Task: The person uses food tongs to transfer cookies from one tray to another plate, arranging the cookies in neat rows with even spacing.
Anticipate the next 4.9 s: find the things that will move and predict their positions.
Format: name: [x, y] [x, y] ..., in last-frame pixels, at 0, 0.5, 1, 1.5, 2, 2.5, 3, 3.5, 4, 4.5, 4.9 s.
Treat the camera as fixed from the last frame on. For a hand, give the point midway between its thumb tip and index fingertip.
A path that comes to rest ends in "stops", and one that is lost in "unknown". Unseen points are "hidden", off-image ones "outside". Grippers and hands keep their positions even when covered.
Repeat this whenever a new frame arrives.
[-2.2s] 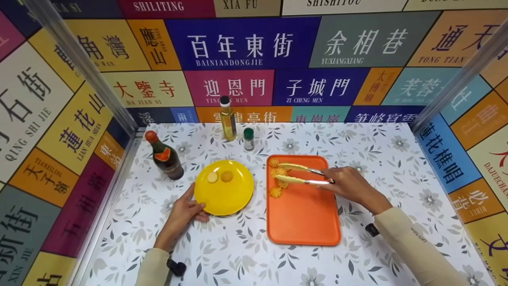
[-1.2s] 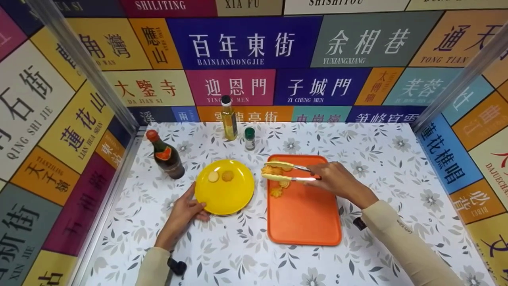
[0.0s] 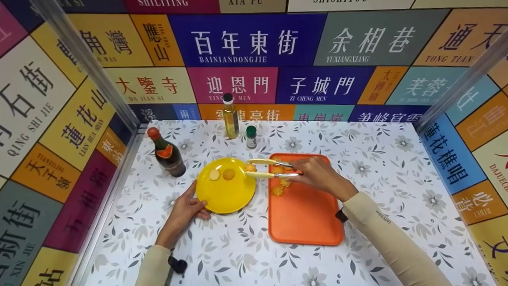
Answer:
metal food tongs with yellow tips: [275, 169] [272, 169] [269, 171] [268, 173] [267, 175] [267, 176] [267, 176] [266, 175] [273, 174] [285, 174] [293, 173]
round golden cookie: [250, 168] [247, 168] [245, 170] [243, 173] [243, 174] stops
right hand: [291, 172] [286, 169] [285, 172] [283, 176] [281, 177] [281, 178] [279, 177] [279, 176] [286, 174] [298, 175] [308, 178]

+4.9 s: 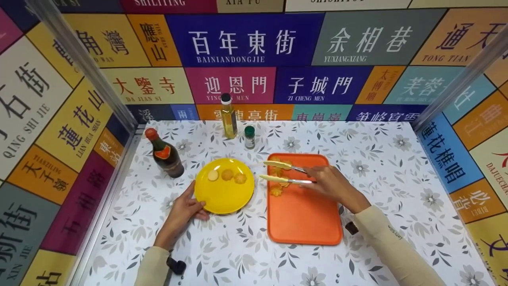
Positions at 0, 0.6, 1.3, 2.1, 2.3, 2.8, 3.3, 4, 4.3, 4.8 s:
metal food tongs with yellow tips: [291, 173] [299, 176] [303, 181] [307, 184] [308, 184] [309, 184] [311, 186] stops
right hand: [307, 177] [316, 181] [321, 187] [325, 190] [326, 190] [326, 189] [328, 191] stops

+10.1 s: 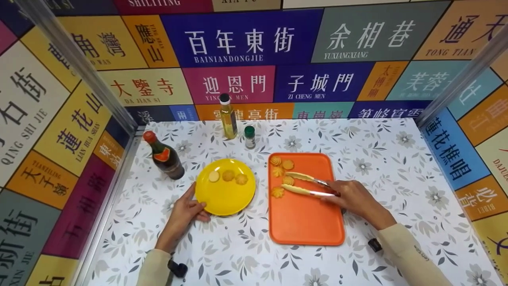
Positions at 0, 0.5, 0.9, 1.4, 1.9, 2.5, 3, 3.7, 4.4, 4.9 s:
metal food tongs with yellow tips: [313, 186] [312, 186] [312, 184] [309, 181] [306, 179] [297, 177] [288, 177] [280, 177] [268, 179] [262, 179]
round golden cookie: [288, 180] [289, 180] [288, 178] [286, 176] [280, 175] [271, 174] [263, 173] [254, 175] [242, 177] [237, 179]
right hand: [329, 190] [330, 191] [331, 189] [329, 187] [324, 185] [314, 180] [305, 179] [297, 180] [284, 179] [278, 180]

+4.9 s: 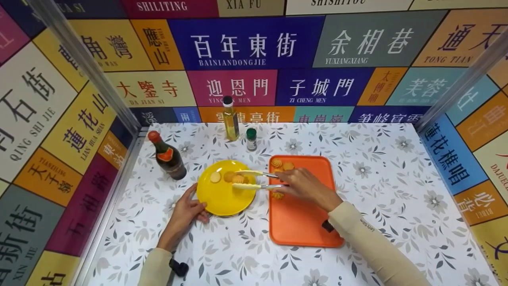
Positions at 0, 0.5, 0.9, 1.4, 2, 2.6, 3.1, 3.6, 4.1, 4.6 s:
metal food tongs with yellow tips: [263, 180] [257, 182] [252, 184] [246, 186] [240, 186] [237, 186] [234, 187] stops
round golden cookie: [238, 180] [232, 182] [227, 184] [222, 186] [217, 186] [214, 187] stops
right hand: [279, 181] [272, 183] [267, 185] [261, 187] [255, 186] [250, 186] [247, 186] stops

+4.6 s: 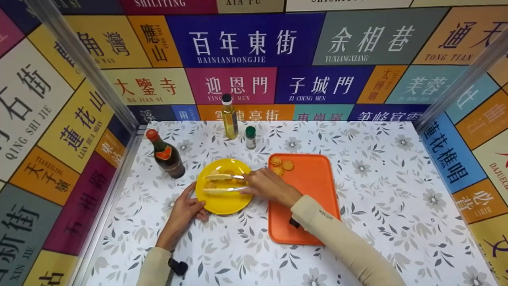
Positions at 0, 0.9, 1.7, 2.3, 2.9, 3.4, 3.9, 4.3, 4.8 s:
metal food tongs with yellow tips: [232, 184] [249, 182] [269, 175] [280, 175] [292, 178] [297, 184] [303, 189] [305, 192] [305, 193]
right hand: [246, 183] [267, 181] [286, 177] [296, 177] [309, 181] [313, 186] [320, 190] stops

